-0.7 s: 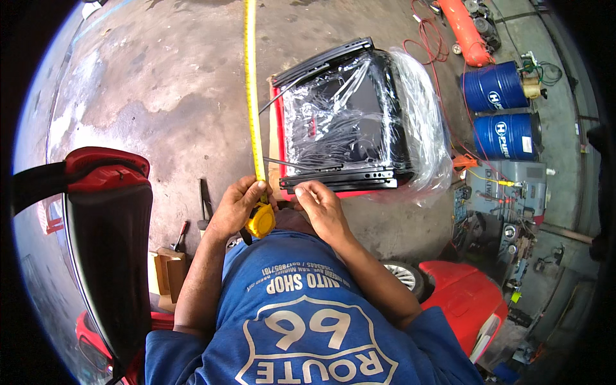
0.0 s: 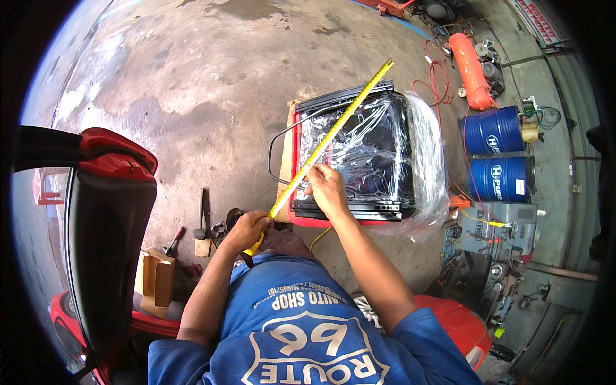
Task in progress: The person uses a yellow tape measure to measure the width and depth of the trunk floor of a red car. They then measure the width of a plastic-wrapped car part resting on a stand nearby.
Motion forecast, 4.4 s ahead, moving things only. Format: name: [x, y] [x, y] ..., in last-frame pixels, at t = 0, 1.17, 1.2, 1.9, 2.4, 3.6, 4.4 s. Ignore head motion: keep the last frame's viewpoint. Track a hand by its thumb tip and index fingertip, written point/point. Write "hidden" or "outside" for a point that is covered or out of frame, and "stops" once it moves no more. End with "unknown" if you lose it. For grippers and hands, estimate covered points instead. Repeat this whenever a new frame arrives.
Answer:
yellow tape measure: [255, 243] [282, 198] [283, 197] [290, 205] [296, 207] stops
left hand: [269, 220]/[268, 226] [276, 202]/[275, 208] [278, 203]/[276, 208] [284, 211]/[283, 211] [288, 214]/[287, 212] [289, 215]/[288, 216] [284, 216]/[283, 217]
right hand: [308, 168]/[306, 174] [388, 81]/[390, 79] [389, 81]/[390, 80] [395, 73]/[396, 73] stops

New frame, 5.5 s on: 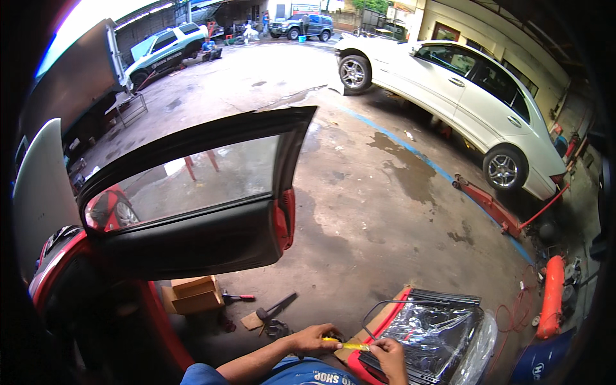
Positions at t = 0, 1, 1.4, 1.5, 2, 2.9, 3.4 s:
yellow tape measure: [333, 343] [316, 364] [311, 371] [331, 378] outside outside hidden
left hand: [339, 345]/[336, 334] [269, 349]/[263, 340] [318, 365]/[315, 363] [330, 377]/[333, 372] outside outside outside
right hand: [375, 348]/[377, 344] outside outside outside outside outside outside

